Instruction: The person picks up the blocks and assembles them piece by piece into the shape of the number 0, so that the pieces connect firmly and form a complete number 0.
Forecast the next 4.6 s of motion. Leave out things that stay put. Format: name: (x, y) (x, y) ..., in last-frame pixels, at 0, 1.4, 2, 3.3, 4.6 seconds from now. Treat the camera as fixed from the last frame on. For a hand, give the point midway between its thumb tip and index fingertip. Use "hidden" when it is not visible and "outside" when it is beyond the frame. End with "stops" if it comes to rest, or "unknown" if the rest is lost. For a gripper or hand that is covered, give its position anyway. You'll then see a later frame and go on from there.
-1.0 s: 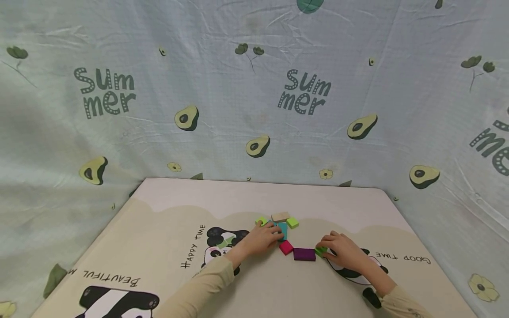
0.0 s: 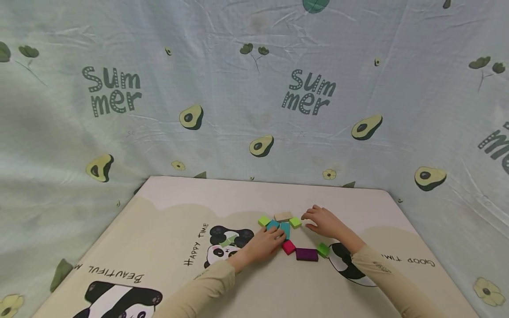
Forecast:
teal rectangular block: (273, 225) (271, 226) (271, 226) (292, 216) (324, 230)
right hand: (300, 224) (269, 226) (269, 225) (290, 218) (317, 228)

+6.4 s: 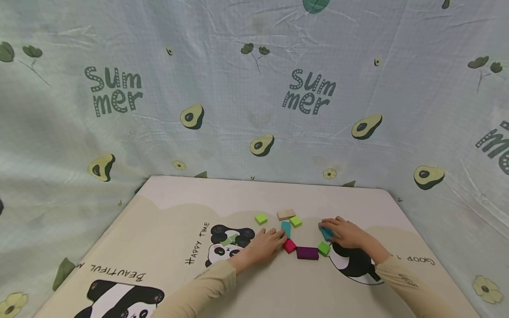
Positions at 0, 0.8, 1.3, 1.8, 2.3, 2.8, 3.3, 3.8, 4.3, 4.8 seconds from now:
teal rectangular block: (326, 232) (325, 232) (324, 233) (324, 232) (323, 233) (337, 239) (334, 242) (334, 241) (333, 237) (324, 231)
right hand: (322, 232) (320, 234) (319, 234) (318, 235) (318, 235) (332, 240) (328, 244) (327, 243) (327, 238) (319, 232)

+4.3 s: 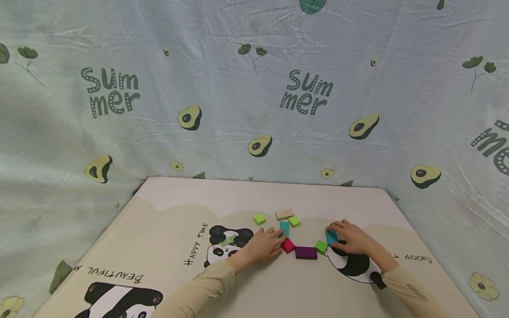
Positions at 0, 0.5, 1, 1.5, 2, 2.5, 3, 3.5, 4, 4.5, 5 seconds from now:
teal rectangular block: (332, 237) (322, 231) stops
right hand: (326, 238) (317, 232) stops

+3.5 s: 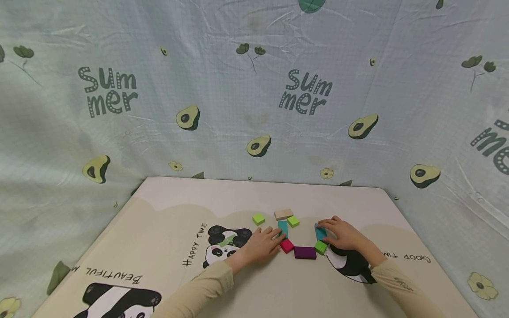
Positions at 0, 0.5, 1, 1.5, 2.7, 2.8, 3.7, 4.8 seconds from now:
left hand: (280, 240) (280, 241) (279, 240) (280, 240) (280, 241) (280, 241) (272, 231) (276, 219)

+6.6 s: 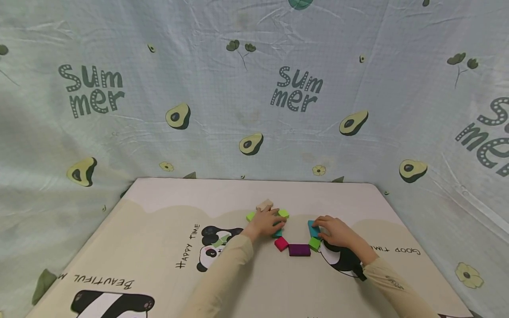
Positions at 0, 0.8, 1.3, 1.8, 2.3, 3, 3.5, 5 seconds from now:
left hand: (282, 223) (279, 219) (279, 221) (279, 221) (276, 223) (282, 229) (282, 227) (253, 217)

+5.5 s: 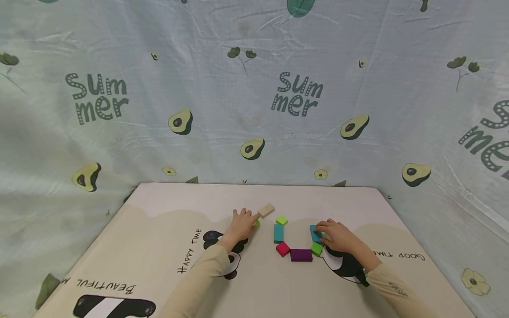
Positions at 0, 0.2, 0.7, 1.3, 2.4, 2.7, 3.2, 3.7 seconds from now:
lime green square block: (256, 223) (256, 223) (258, 222) (275, 220) (308, 222) stops
left hand: (254, 221) (254, 221) (257, 220) (274, 220) (305, 222) (305, 224) (298, 230) (301, 231)

